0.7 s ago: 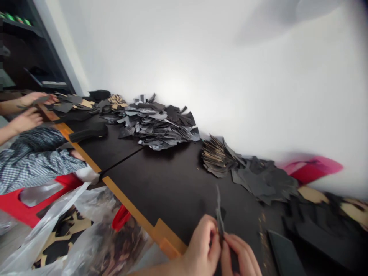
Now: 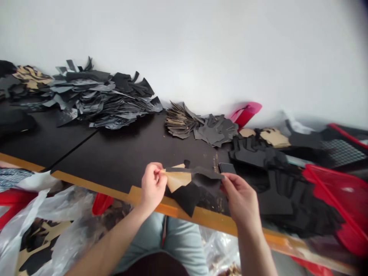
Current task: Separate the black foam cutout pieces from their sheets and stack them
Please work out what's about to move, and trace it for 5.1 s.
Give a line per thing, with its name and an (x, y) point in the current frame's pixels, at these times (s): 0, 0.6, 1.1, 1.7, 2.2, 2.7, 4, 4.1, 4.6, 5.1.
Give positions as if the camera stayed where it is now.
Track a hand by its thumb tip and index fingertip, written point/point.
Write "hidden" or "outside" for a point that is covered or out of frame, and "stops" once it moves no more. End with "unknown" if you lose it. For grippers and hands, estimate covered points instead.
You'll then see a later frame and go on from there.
dark gray foam cutout: (202, 177) outside outside (287, 271) (269, 271) (260, 258) (260, 250) (258, 247) (251, 244) (252, 248)
tan backing paper: (177, 180) (227, 237) hidden hidden hidden hidden hidden hidden hidden hidden
left hand: (162, 174)/(160, 172) (216, 240)/(218, 244) outside (265, 236)/(259, 233) (252, 230)/(240, 220) (247, 225)/(234, 213) (235, 211)/(238, 214) (238, 212)/(239, 215) (239, 218)/(236, 219) (233, 222)/(233, 224)
right hand: (223, 176)/(221, 176) outside outside outside outside/(271, 263) (264, 252)/(268, 224) (261, 241)/(264, 231) (257, 241)/(261, 230) (252, 240)/(251, 230) (253, 247)/(249, 237)

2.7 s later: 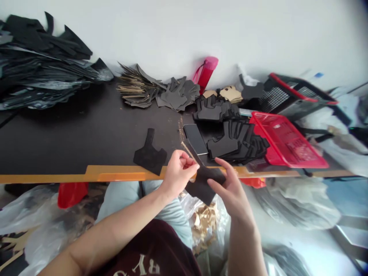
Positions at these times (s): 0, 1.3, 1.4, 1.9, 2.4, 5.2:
left hand: (199, 165)/(188, 159) (190, 158)/(193, 160) (192, 158)/(194, 161) (194, 163)/(193, 164) (190, 167)/(190, 169) unknown
right hand: (211, 179)/(217, 161) (210, 174)/(214, 167) (208, 175)/(212, 167) (204, 176)/(206, 169) (205, 180)/(201, 174) unknown

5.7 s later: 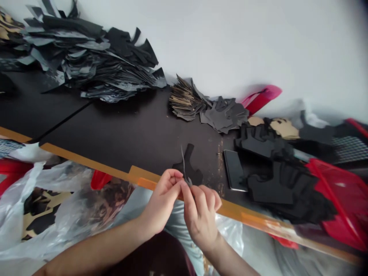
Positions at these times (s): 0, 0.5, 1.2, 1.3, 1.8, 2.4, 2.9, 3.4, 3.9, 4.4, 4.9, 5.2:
dark gray foam cutout: (187, 179) (178, 180) (153, 182) (162, 185) (190, 183) (192, 170) (192, 170) (192, 170) (191, 170) (191, 171) (191, 172) (188, 170)
left hand: (187, 179)/(181, 177) (169, 169)/(162, 161) (138, 173)/(142, 160) (147, 176)/(150, 163) (182, 177)/(178, 165) (180, 168)/(186, 166) (180, 168)/(187, 165) (180, 168)/(187, 165) (180, 168)/(186, 165) (181, 168)/(186, 166) (181, 168)/(185, 167) (181, 168)/(185, 163)
right hand: (190, 199)/(183, 184) (182, 192)/(180, 183) (190, 182)/(179, 174) (191, 181)/(182, 175) (204, 184)/(211, 184) (205, 169)/(204, 168) (204, 168)/(202, 168) (204, 167)/(202, 168) (202, 167)/(202, 169) (198, 170)/(202, 169) (197, 171)/(202, 170) (193, 164)/(192, 159)

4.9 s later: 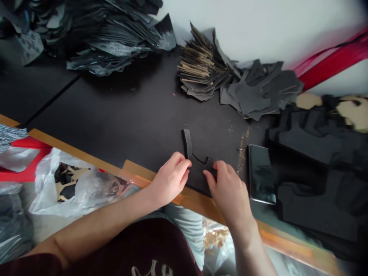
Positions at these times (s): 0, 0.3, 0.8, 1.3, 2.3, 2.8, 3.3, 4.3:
dark gray foam cutout: (198, 173) (194, 172) (191, 172) (190, 174) (187, 174) (188, 174) (190, 175) (194, 174)
left hand: (186, 169)/(191, 168) (184, 168)/(191, 163) (181, 168)/(188, 155) (180, 174)/(186, 163) (177, 175)/(185, 173) (176, 177)/(184, 176) (176, 178)/(183, 176) (176, 179)/(184, 172)
right hand: (207, 172)/(213, 170) (202, 165)/(201, 156) (195, 158)/(194, 157) (194, 158)/(193, 157) (193, 158)/(192, 158) (192, 157)/(192, 157) (191, 153)/(194, 146) (184, 132)/(186, 128)

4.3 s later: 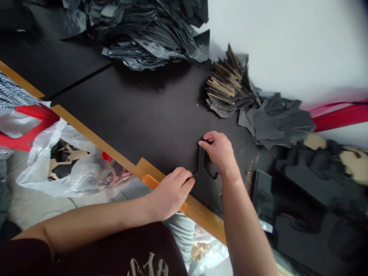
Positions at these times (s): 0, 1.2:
left hand: (187, 187)/(195, 182) (195, 180)/(194, 182)
right hand: (201, 143)/(203, 139) (246, 156)/(239, 147)

